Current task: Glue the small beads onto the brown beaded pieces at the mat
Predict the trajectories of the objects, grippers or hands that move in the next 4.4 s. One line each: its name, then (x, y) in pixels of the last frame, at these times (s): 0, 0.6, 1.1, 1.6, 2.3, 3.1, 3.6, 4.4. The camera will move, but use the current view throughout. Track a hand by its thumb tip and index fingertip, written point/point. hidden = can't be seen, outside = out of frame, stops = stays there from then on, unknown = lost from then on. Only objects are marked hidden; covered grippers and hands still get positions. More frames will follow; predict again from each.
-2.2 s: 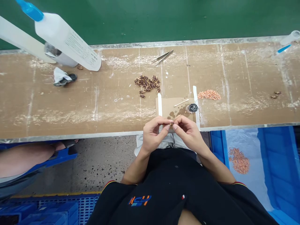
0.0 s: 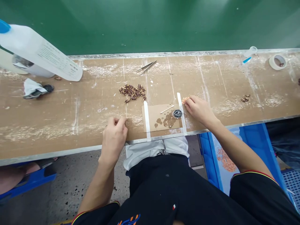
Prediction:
brown beaded piece: hidden hidden (136, 124) (150, 122) (148, 123) (147, 123) (147, 123) (155, 130)
small orange bead: hidden hidden hidden hidden (190, 110) (181, 113) (181, 114) (160, 130)
left hand: (122, 125)/(128, 121) (122, 125)/(129, 120) (139, 125)/(138, 120) (151, 124)/(152, 118) (151, 124)/(151, 118) (150, 124)/(152, 119) (150, 124)/(153, 119) (159, 132)/(158, 126)
right hand: (186, 103)/(185, 107) (190, 112)/(190, 113) (188, 111)/(189, 113) (189, 111)/(190, 113) (189, 112)/(193, 114) (182, 113)/(185, 114) (182, 114)/(185, 115) (161, 130)/(163, 134)

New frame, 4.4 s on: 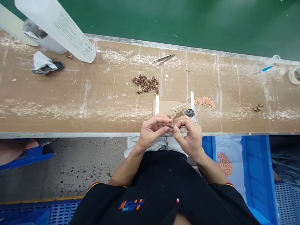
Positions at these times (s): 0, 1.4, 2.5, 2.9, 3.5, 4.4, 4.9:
brown beaded piece: (170, 126) (168, 130) (170, 129) (170, 129) (171, 130) (172, 131) (238, 111)
left hand: (172, 129)/(171, 122) (169, 132)/(173, 126) (171, 131)/(169, 131) (171, 132)/(169, 131) (173, 133)/(169, 132) (167, 126)/(168, 124) (152, 90)/(153, 89)
right hand: (174, 127)/(175, 131) (166, 132)/(171, 132) (171, 130)/(173, 134) (170, 131)/(173, 134) (172, 132)/(175, 135) (174, 132)/(178, 136) (236, 114)/(237, 117)

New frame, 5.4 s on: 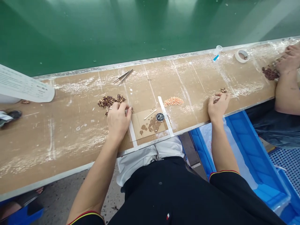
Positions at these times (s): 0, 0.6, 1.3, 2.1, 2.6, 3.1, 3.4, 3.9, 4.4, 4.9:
small orange bead: hidden hidden hidden hidden hidden hidden hidden (180, 111) (165, 116) (164, 116)
left hand: (128, 108)/(129, 110) (124, 109)/(126, 108) (125, 126)/(128, 124) (135, 130)/(135, 123) (133, 127)/(134, 124) (139, 127)/(140, 126) (135, 128)/(135, 130) (135, 128)/(139, 123) (132, 130)/(134, 125) (133, 131)/(134, 125)

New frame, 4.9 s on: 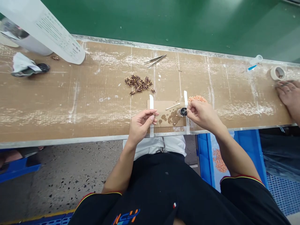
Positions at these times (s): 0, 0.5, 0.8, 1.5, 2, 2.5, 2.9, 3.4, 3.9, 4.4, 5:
brown beaded piece: (155, 115) (154, 115) (155, 115) (168, 130) (168, 133) (169, 132) (171, 128) (170, 128) (225, 104) (253, 99) (253, 99)
brown beaded piece: hidden hidden hidden hidden hidden hidden hidden hidden (132, 91) (137, 100) (144, 113)
small orange bead: (186, 111) (186, 111) (188, 110) (169, 130) hidden hidden hidden hidden hidden hidden hidden
left hand: (156, 116)/(157, 111) (156, 116)/(156, 112) (157, 118)/(157, 112) (170, 132)/(170, 126) (171, 134)/(172, 128) (168, 133)/(170, 128) (169, 130)/(171, 126) (168, 130)/(168, 126) (130, 95)/(134, 92) (129, 100)/(132, 101) (143, 113)/(145, 111)
right hand: (187, 111)/(191, 113) (186, 111)/(190, 113) (188, 111)/(192, 113) (168, 129)/(171, 135) (168, 131)/(171, 135) (163, 132)/(169, 134) (170, 129)/(169, 133) (167, 128)/(169, 132) (224, 105)/(225, 109) (227, 101)/(231, 101) (197, 106)/(200, 110)

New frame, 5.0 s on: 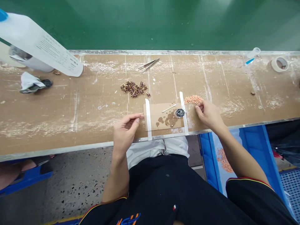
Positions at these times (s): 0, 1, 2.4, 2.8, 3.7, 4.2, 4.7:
brown beaded piece: (140, 117) (150, 118) (149, 120) stops
left hand: (139, 118)/(141, 115) (151, 120)/(152, 114) stops
right hand: (195, 106)/(199, 109) (195, 110)/(197, 113) (193, 110)/(193, 112) (189, 109)/(192, 111) (191, 108)/(191, 110) (191, 109)/(193, 110) (193, 111)/(195, 112)

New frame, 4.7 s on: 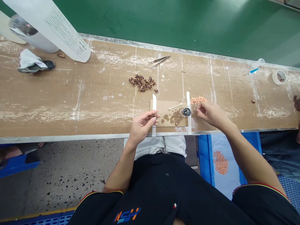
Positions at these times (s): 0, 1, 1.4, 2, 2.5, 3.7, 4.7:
brown beaded piece: (156, 116) (156, 118) (156, 119) (158, 120) (166, 126) (166, 131) (169, 135)
small orange bead: (195, 110) (189, 112) (189, 111) (186, 116) (168, 127) hidden hidden
left hand: (158, 118)/(159, 112) (159, 119)/(159, 115) (158, 120)/(159, 115) (160, 122)/(161, 117) (169, 129)/(168, 122) (168, 133)/(171, 127) (171, 136)/(168, 134)
right hand: (197, 111)/(200, 113) (191, 112)/(192, 113) (190, 112)/(192, 113) (187, 117)/(189, 120) (169, 127)/(170, 132) (163, 132)/(168, 134) (166, 136)/(171, 140)

